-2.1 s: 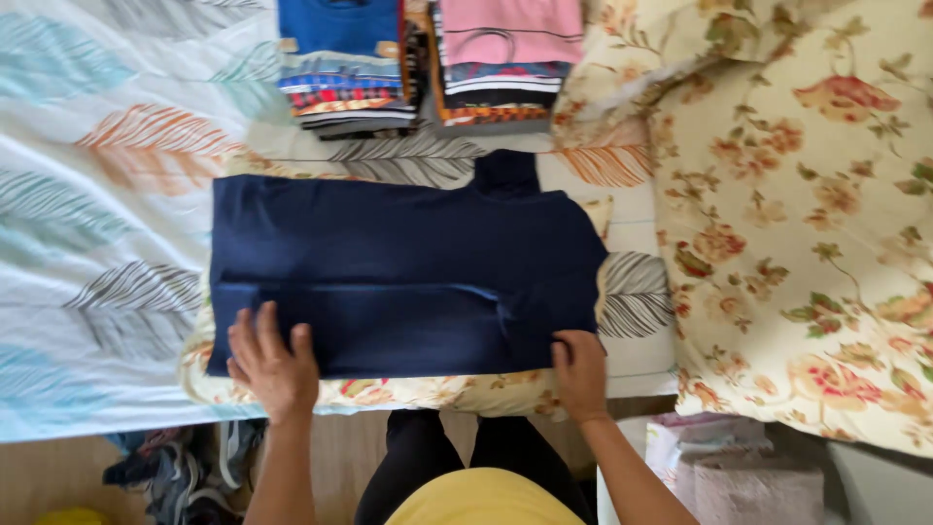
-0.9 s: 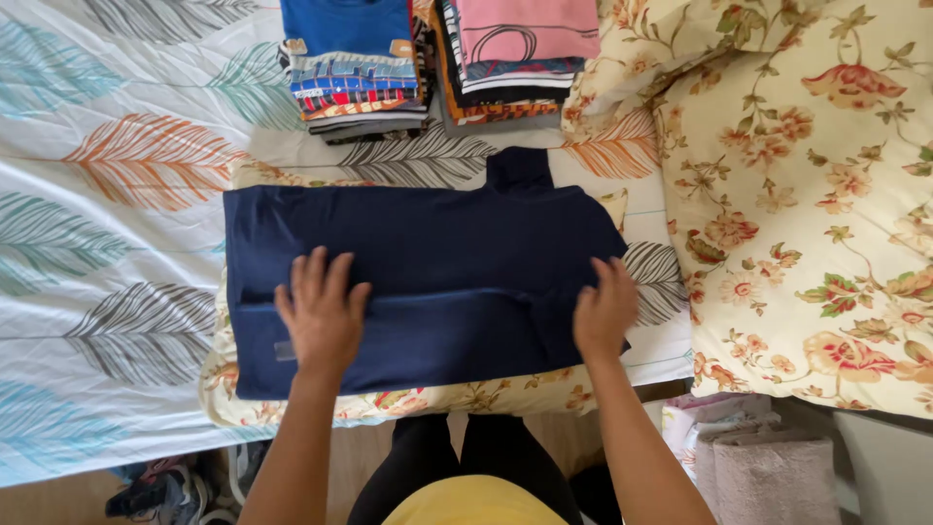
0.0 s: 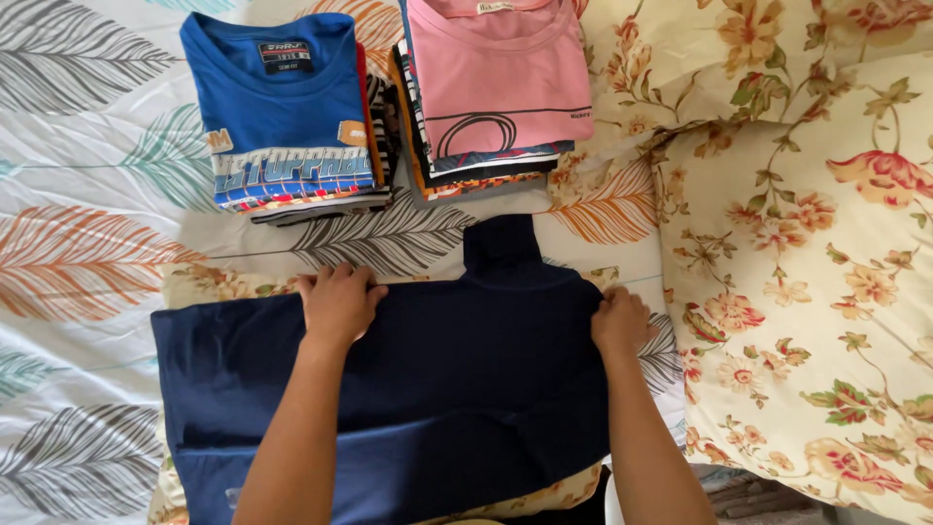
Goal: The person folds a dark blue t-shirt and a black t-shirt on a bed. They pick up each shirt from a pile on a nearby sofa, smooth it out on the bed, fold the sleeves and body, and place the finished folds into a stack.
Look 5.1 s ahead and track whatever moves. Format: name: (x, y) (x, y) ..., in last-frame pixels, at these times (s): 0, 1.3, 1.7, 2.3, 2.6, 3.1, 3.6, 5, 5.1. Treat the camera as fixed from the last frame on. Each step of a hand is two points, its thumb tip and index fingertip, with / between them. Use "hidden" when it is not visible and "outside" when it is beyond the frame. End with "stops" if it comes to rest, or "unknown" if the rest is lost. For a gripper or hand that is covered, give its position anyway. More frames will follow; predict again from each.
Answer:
navy blue t-shirt: (394, 394) (422, 448) (422, 480) (438, 442) (437, 466) (473, 456) (474, 442) (464, 461) (497, 458)
left hand: (384, 289)/(368, 283) (153, 440)/(162, 414) (114, 492)/(117, 461) (199, 494)/(207, 464) (555, 503)/(547, 451) (605, 453)/(592, 442) (606, 418)/(577, 359) (529, 383)/(524, 373) (494, 380)/(488, 368)
right hand: (601, 303)/(607, 300) (663, 381)/(655, 360) (695, 419)/(690, 396) (668, 459)/(659, 442) (656, 481)/(642, 465) (668, 450)/(651, 432) (652, 420)/(660, 345) (665, 350)/(673, 356) (658, 382)/(673, 375)

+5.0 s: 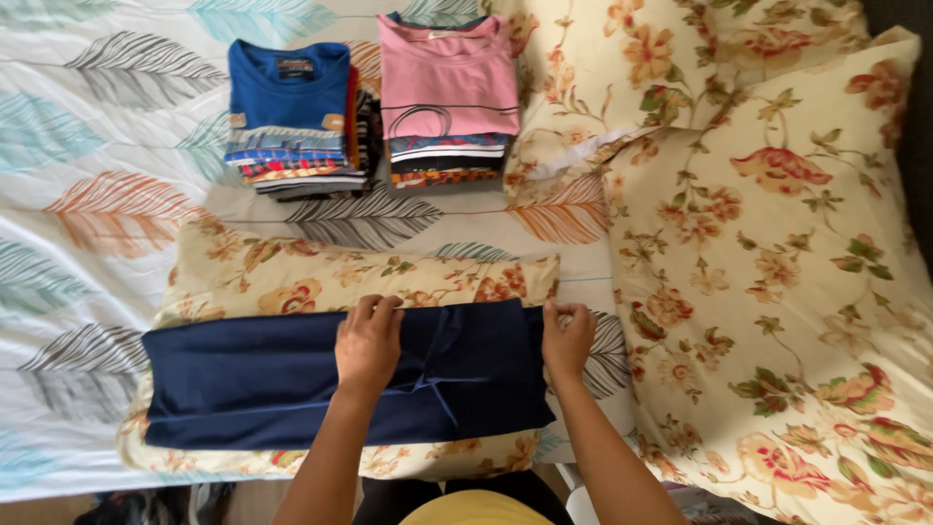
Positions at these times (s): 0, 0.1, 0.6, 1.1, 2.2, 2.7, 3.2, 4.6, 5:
navy blue t-shirt: (347, 379) (366, 370) (366, 344) (389, 330) (383, 314) (399, 321) (269, 331) (312, 312) (312, 315)
left hand: (404, 312)/(401, 304) (372, 308)/(369, 298) (207, 326)/(177, 334) (267, 336)/(254, 349) (307, 329)/(309, 301) (332, 357)/(325, 349) (118, 323)/(125, 297) (316, 347)/(311, 329) (344, 401)/(356, 381)
right hand: (546, 302)/(557, 309) (516, 314)/(531, 309) (391, 375)/(389, 331) (334, 367)/(330, 326) (392, 319)/(404, 289) (431, 323)/(444, 287) (297, 329)/(299, 315) (378, 246)/(374, 275) (418, 279)/(386, 293)

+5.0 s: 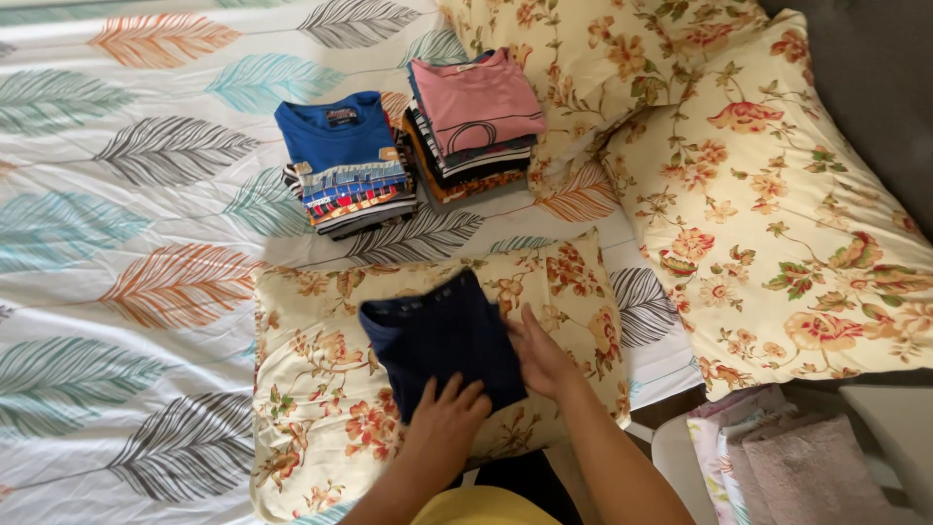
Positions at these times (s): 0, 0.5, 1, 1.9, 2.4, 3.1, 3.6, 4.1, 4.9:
navy blue t-shirt: (445, 343) (439, 360) (443, 359) (459, 366) (400, 143) (391, 201) (335, 203) (335, 203) hidden
left hand: (472, 423)/(481, 402) (382, 356)/(371, 369) (389, 326)/(378, 331) (404, 336)/(398, 296) (341, 123)/(321, 91) (402, 191)/(394, 166) (468, 331)/(469, 288) (507, 475)/(529, 443) outside
right hand: (530, 304)/(487, 321) (481, 327)/(502, 335) (482, 329)/(497, 339) (478, 334)/(507, 280) (423, 127)/(430, 89) (423, 214)/(433, 190) (490, 376)/(491, 347) (572, 518)/(584, 487) outside

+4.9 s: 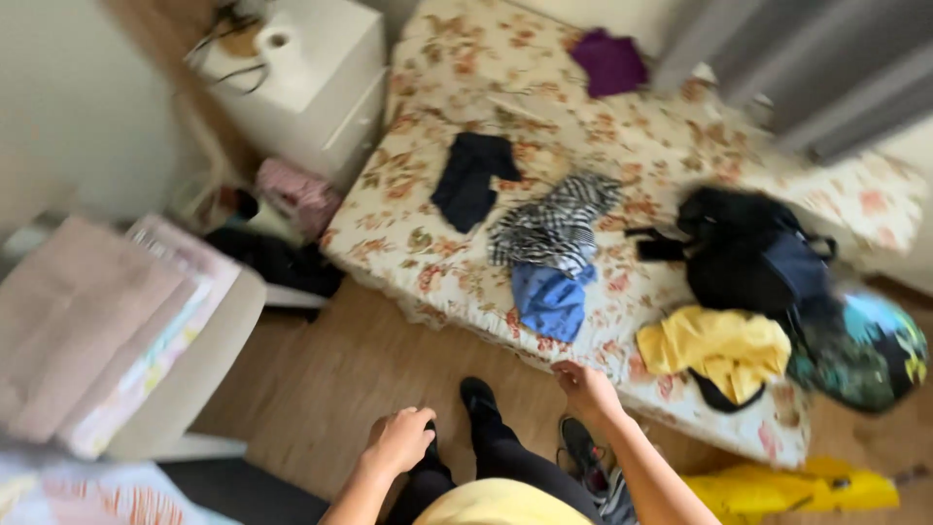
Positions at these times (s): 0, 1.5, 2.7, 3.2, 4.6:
black t-shirt: (471, 175) (471, 175) (510, 332) (499, 258) (508, 268)
left hand: (427, 434)/(429, 419) (457, 262)/(459, 264) (543, 237)/(543, 223) (525, 205)/(529, 178) (523, 250)/(518, 256)
right hand: (563, 380)/(556, 371) (495, 185)/(507, 188) (545, 282)/(549, 270) (556, 306)/(562, 278) (648, 186)/(640, 165)

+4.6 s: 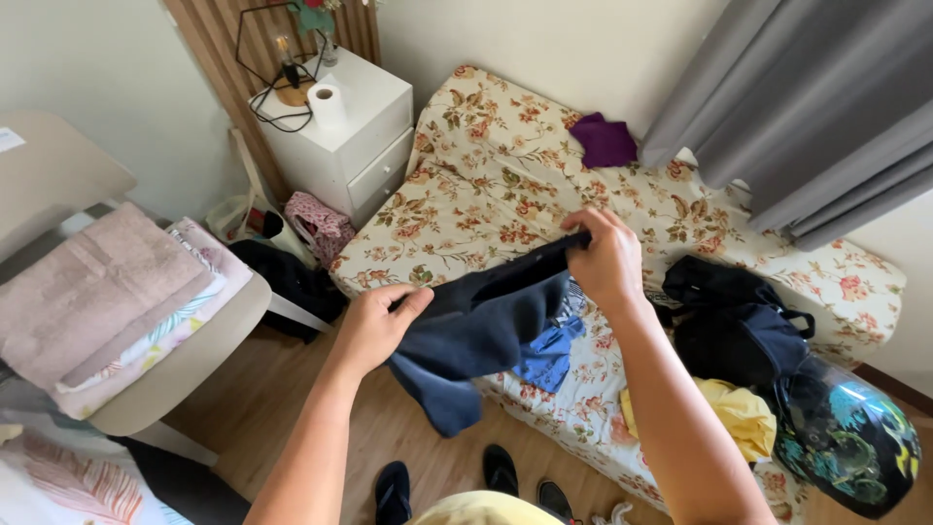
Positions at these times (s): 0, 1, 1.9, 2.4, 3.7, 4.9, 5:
black t-shirt: (469, 328) (419, 322) (418, 405) (347, 493) outside outside outside
left hand: (431, 294)/(431, 301) (339, 328)/(327, 320) outside outside unknown
right hand: (573, 248)/(563, 227) (503, 251)/(496, 232) (462, 300)/(445, 285) (378, 347)/(369, 342) outside outside outside

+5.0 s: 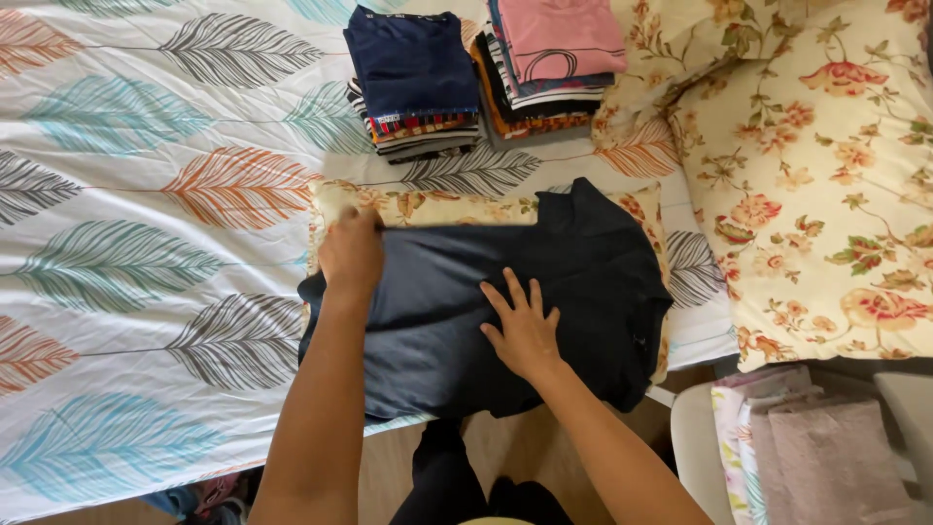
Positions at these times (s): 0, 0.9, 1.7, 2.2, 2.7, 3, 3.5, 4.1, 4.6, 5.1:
black t-shirt: (484, 314) (484, 317) (470, 351) (490, 349) (496, 338) (485, 337) (488, 366) (507, 378) (479, 369) (498, 350)
left hand: (369, 234)/(376, 228) (330, 277)/(313, 283) (370, 234)/(380, 224) (339, 241)/(328, 230) (344, 311)/(331, 320) (337, 292)/(323, 291) (373, 319)/(383, 315) (379, 321)/(362, 318) (343, 340)/(336, 345) (328, 332)/(312, 336)
right hand: (487, 327)/(484, 286) (503, 259)/(494, 238) (508, 268)/(520, 257) (516, 253)/(530, 247) (451, 306)/(457, 281) (425, 346)/(428, 305) (397, 283)/(401, 253) (389, 261)/(403, 249) (625, 329)/(625, 322) (659, 328)/(664, 334)

